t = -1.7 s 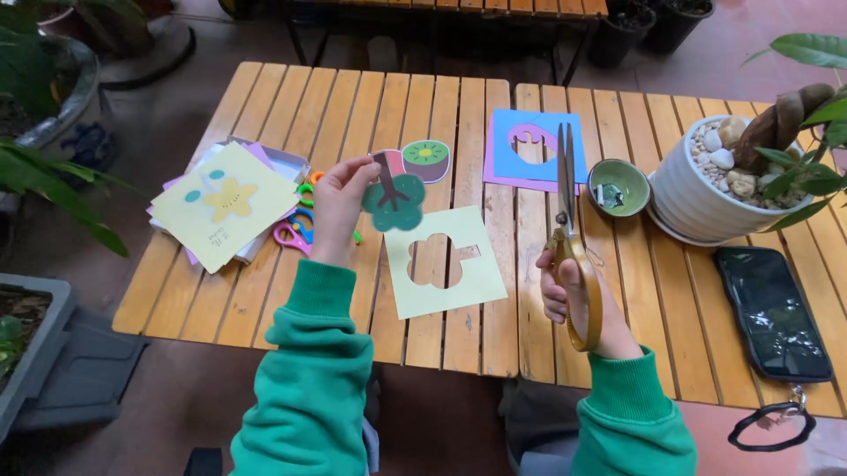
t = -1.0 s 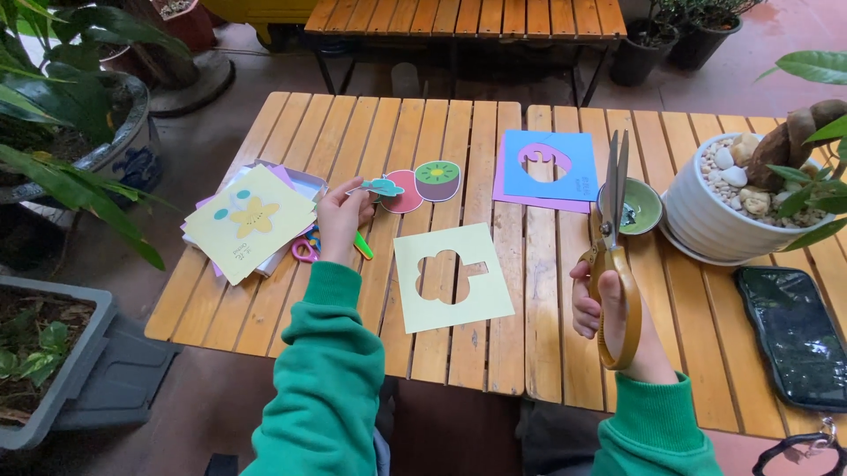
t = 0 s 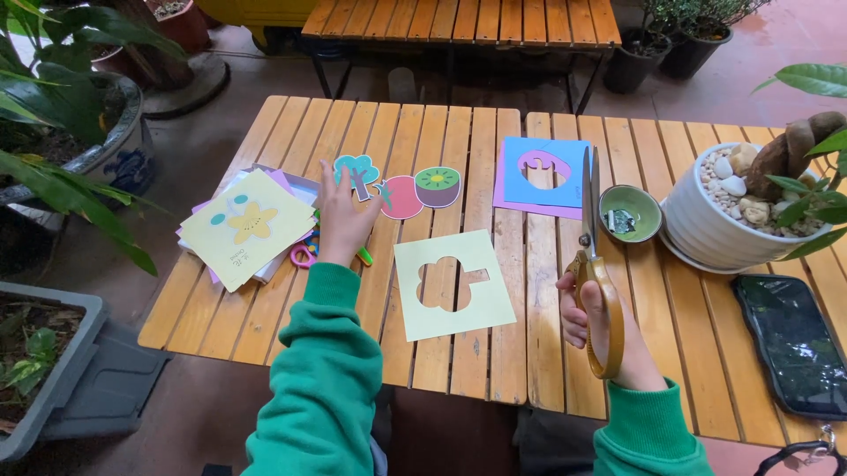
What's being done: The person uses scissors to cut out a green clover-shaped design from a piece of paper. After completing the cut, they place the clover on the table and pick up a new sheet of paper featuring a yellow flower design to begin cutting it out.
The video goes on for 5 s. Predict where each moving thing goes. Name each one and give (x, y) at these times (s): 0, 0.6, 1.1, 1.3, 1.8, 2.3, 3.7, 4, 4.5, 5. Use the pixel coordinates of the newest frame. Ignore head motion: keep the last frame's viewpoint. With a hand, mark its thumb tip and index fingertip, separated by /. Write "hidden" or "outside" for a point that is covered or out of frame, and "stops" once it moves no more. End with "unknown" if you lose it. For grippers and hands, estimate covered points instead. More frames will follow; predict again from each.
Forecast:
large gold-handled scissors: (590, 262) (587, 262) (582, 262) (571, 261) (521, 271) (500, 274) (570, 216) (592, 234) (630, 246) (636, 248)
yellow sheet with flower design: (247, 226) (247, 226) (247, 226) (243, 222) (235, 215) (173, 199) (471, 229) (494, 203) (488, 208) (489, 218)
left hand: (380, 198)/(347, 168) (396, 206)/(371, 175) (292, 249)/(288, 229) (282, 245)/(283, 227) (272, 229)/(267, 239) (94, 244)/(92, 228) (435, 212)/(430, 185) (452, 248)/(447, 202) (467, 229)/(448, 203) (471, 225)/(457, 196)
right hand: (594, 278)/(558, 283) (585, 286)/(557, 293) (577, 285)/(552, 291) (564, 283)/(543, 293) (511, 292)/(507, 301) (480, 302)/(524, 319) (500, 232)/(519, 217) (525, 227)/(535, 225) (558, 257)/(581, 256) (579, 265)/(590, 262)

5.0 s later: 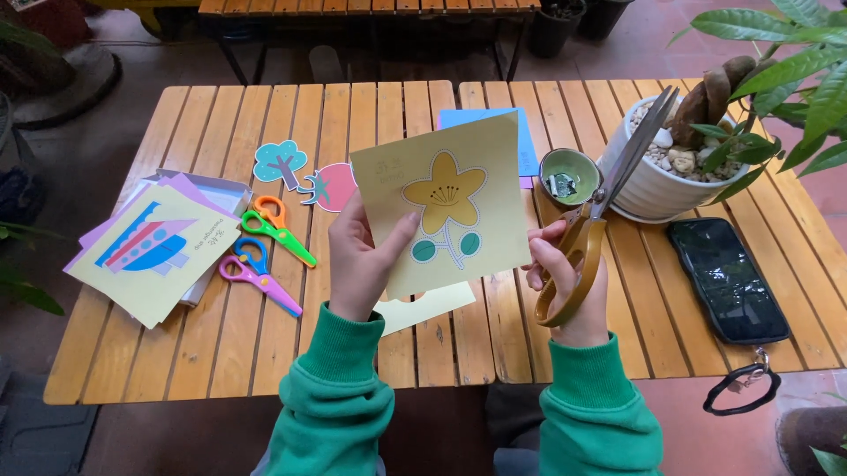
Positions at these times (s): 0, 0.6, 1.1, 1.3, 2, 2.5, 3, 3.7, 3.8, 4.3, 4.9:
large gold-handled scissors: (590, 214) (552, 227) (535, 229) (534, 228) (562, 231) (447, 287) (449, 288) (457, 288) stops
yellow sheet with flower design: (441, 204) (431, 215) (440, 216) (455, 226) (407, 181) (339, 135) (355, 154) (379, 158) (377, 158) (378, 159) (368, 158)
left hand: (422, 213)/(403, 183) (399, 209)/(392, 186) (421, 218)/(406, 194) (432, 231)/(421, 195) (394, 204)/(388, 179) (360, 195)/(325, 161) (357, 205)/(332, 173) (391, 224)/(361, 180) (392, 224)/(362, 179) (385, 221)/(358, 180) (365, 211)/(350, 182)
right hand: (537, 239)/(547, 234) (517, 250)/(516, 244) (501, 248)/(511, 240) (496, 249)/(507, 233) (522, 233)/(523, 242) (436, 307)/(404, 297) (438, 313)/(413, 298) (452, 311)/(421, 297) (452, 312)/(423, 298) (449, 314)/(422, 300) (455, 309)/(424, 298)

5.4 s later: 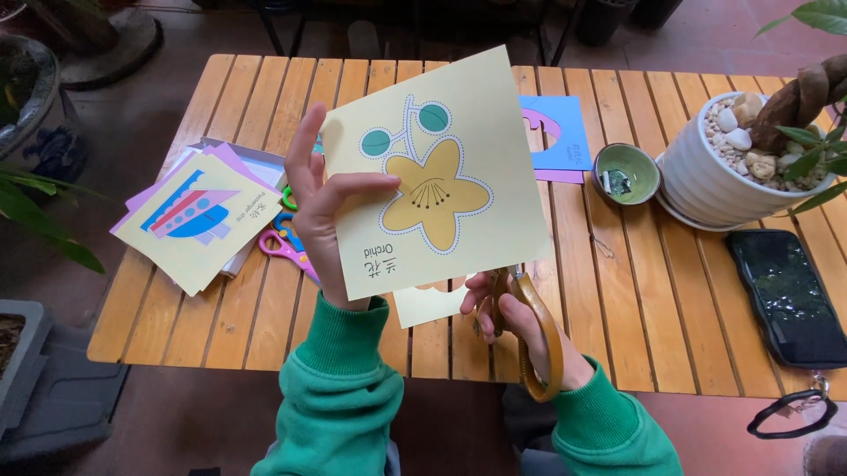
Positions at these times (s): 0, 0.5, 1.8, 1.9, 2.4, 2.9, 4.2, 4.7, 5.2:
large gold-handled scissors: (512, 279) (564, 248) (559, 249) (567, 248) (659, 251) (529, 263) (500, 272) stops
yellow sheet with flower design: (430, 176) (448, 180) (448, 165) (472, 198) (559, 168) (433, 122) (448, 139) stops
left hand: (404, 175)/(394, 167) (422, 189)/(422, 176) (442, 199)/(458, 197) (470, 233)/(480, 225) (436, 198)/(493, 174) (449, 174)/(417, 142) (482, 199)/(443, 169) stops
right hand: (508, 296)/(469, 284) (559, 260)/(509, 267) (554, 269)/(506, 259) (554, 264)/(512, 247) (566, 254)/(579, 243) (510, 292)/(481, 285) (485, 296)/(460, 291) (482, 292)/(463, 298) (480, 286)/(474, 308)

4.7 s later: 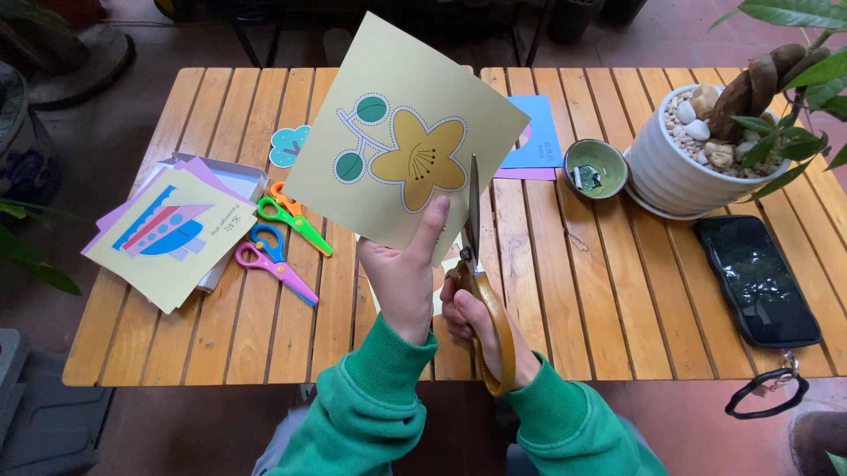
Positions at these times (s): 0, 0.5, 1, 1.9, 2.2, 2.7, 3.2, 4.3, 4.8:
left hand: (447, 201)/(409, 174) (444, 199)/(409, 172) (439, 200)/(403, 174) (442, 199)/(402, 172) (454, 203)/(412, 169) (455, 206)/(414, 172) (446, 204)/(406, 171) (431, 203)/(389, 172) (438, 203)/(401, 172)
right hand: (458, 293)/(441, 300) (456, 287)/(453, 309) (457, 287)/(455, 307) (454, 293)/(449, 311) (467, 290)/(455, 305) (468, 291)/(456, 304) (465, 291)/(458, 308) (458, 291)/(455, 312) (467, 289)/(462, 311)

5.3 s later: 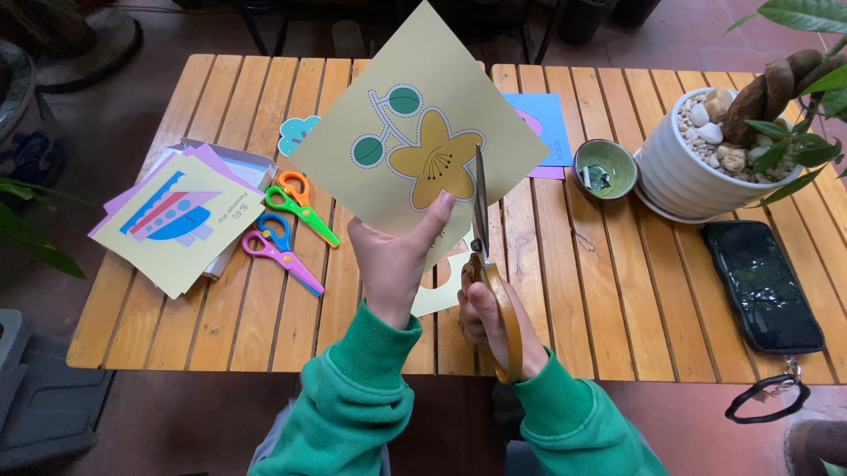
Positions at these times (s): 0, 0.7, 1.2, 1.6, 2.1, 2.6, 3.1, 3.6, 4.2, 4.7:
left hand: (450, 199)/(414, 165) (447, 198)/(409, 164) (439, 193)/(394, 161) (443, 204)/(409, 169) (448, 204)/(417, 165) (447, 204)/(416, 166) (444, 204)/(410, 163) (452, 206)/(419, 171) stops

